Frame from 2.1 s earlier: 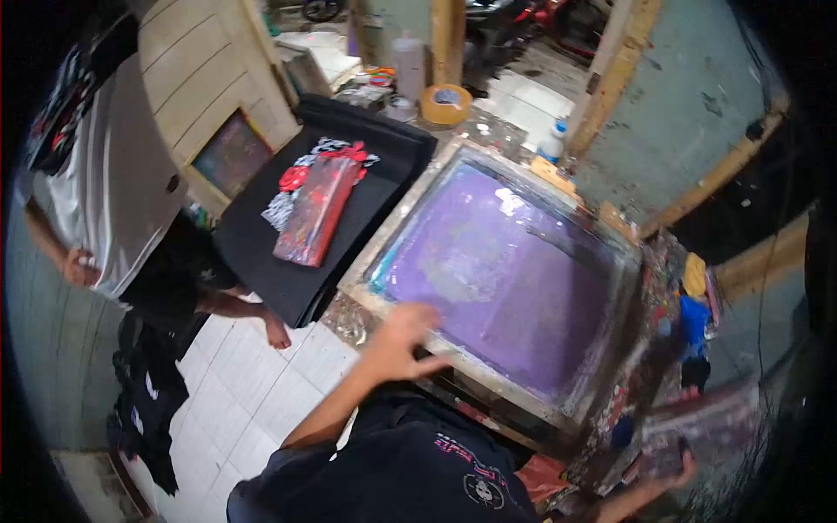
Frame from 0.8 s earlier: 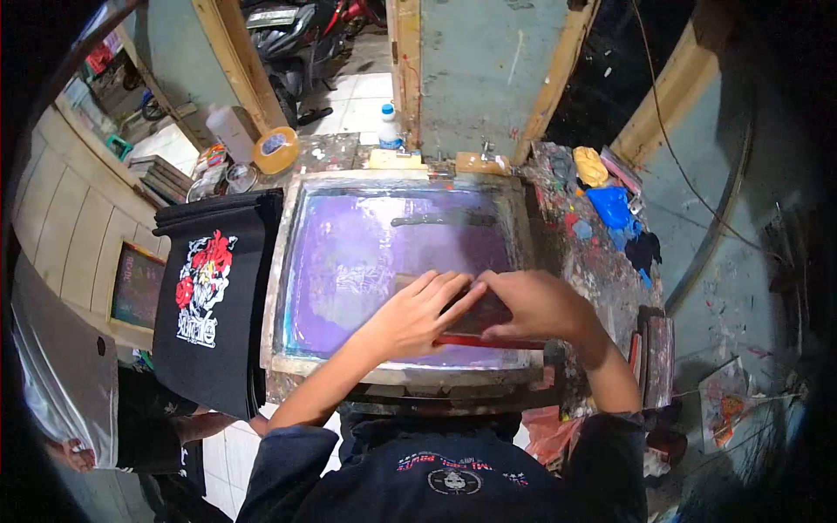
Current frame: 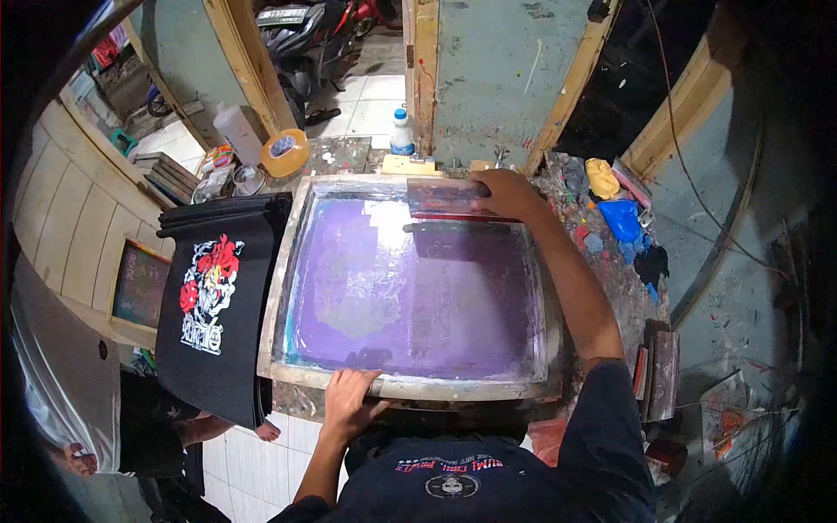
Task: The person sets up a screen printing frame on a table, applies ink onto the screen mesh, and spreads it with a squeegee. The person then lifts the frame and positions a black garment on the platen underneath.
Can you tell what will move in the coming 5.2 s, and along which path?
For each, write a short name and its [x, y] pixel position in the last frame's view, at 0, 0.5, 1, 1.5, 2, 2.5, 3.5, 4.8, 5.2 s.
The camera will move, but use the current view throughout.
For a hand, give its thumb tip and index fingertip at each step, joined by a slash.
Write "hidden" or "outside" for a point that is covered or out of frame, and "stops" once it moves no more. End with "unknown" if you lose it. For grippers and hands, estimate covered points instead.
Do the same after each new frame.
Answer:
squeegee with red blade: [460, 200] [460, 199] [456, 204] [458, 209] [453, 211] [451, 218] [449, 378] [474, 176] [492, 90]
wooden printing frame with purple mesh: [412, 281] [413, 282] [410, 284] [412, 288] [412, 285] [414, 287] [414, 279] [375, 182] [425, 118]
left hand: [389, 400]/[379, 373] [391, 401]/[379, 373] [390, 401]/[384, 373] [393, 400]/[386, 375] [389, 401]/[384, 375] [392, 401]/[385, 376] [401, 400]/[383, 377] [381, 278]/[320, 228] [405, 341]/[386, 318]
right hand: [474, 207]/[473, 179] [474, 205]/[475, 180] [470, 211]/[468, 185] [468, 217]/[468, 191] [465, 218]/[464, 193] [463, 228]/[471, 210] [471, 374]/[470, 370] [527, 252]/[538, 147] [523, 153]/[548, 59]

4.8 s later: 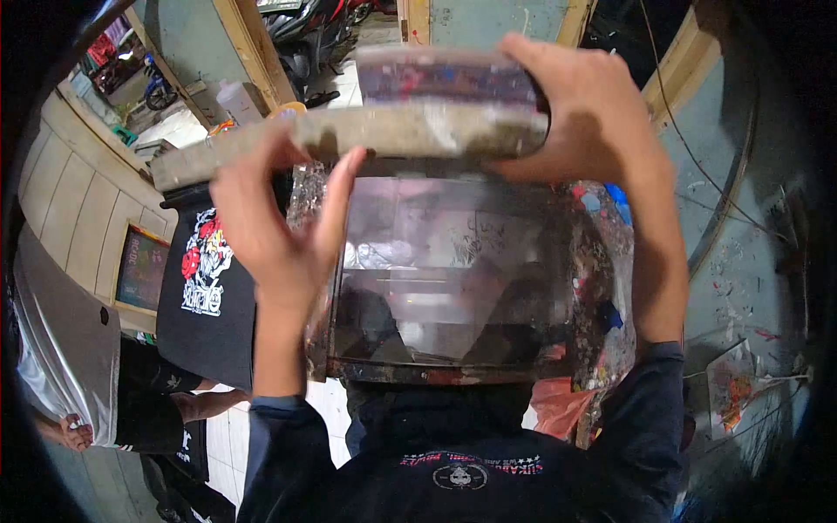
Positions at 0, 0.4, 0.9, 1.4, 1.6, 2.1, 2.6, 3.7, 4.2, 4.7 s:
squeegee with red blade: [451, 78] [465, 21] outside outside outside hidden hidden hidden hidden hidden
wooden printing frame with purple mesh: [373, 141] [433, 64] [377, 58] [383, 52] [380, 43] [411, 46] [417, 44] [421, 50] [443, 46] [437, 44]
black fabric with skull and rose print: [207, 263] [207, 263] [207, 263] [204, 257] [211, 255] [282, 241] [349, 240] [361, 217] [371, 213] [371, 213]
transparent plastic film sheet: [455, 255] [455, 255] [455, 255] [455, 255] [455, 255] [455, 255] [455, 255] [455, 255] [474, 244] [504, 237]
left hand: [373, 182]/[318, 126] [403, 288]/[384, 266] [226, 191]/[221, 162] [238, 199]/[236, 174] [239, 203]/[241, 176] [315, 185]/[321, 168] [362, 178]/[367, 161] [407, 213]/[402, 177] [392, 249]/[391, 222] [475, 267]/[468, 255]
right hand: [510, 157]/[510, 64] [494, 64]/outside [506, 26]/outside [527, 16]/outside [476, 24]/outside [478, 28]/outside [479, 29]/outside [485, 14]/outside [502, 15]/outside [502, 26]/outside

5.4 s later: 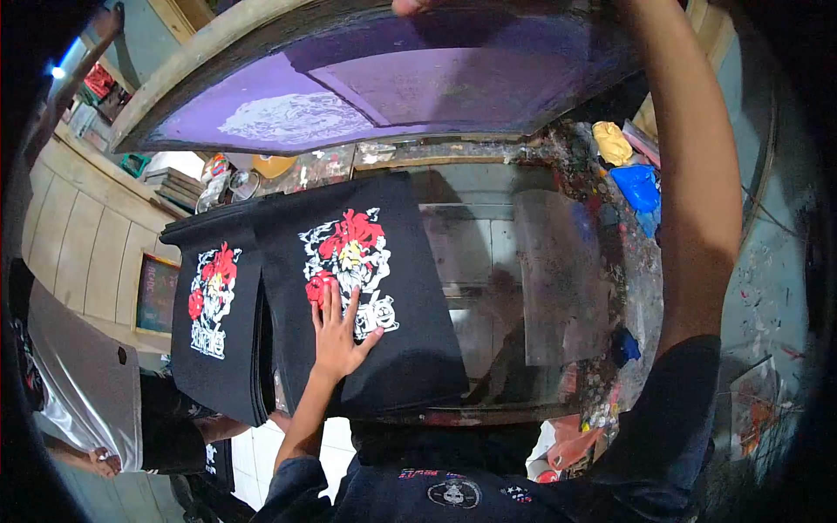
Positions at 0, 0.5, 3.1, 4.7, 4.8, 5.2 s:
black fabric with skull and rose print: [349, 275] [451, 281] hidden hidden [462, 280] [463, 279]
transparent plastic film sheet: [560, 277] [560, 277] hidden hidden [479, 284] [479, 283]
left hand: [384, 332]/[357, 289] [519, 336]/[508, 290] unknown

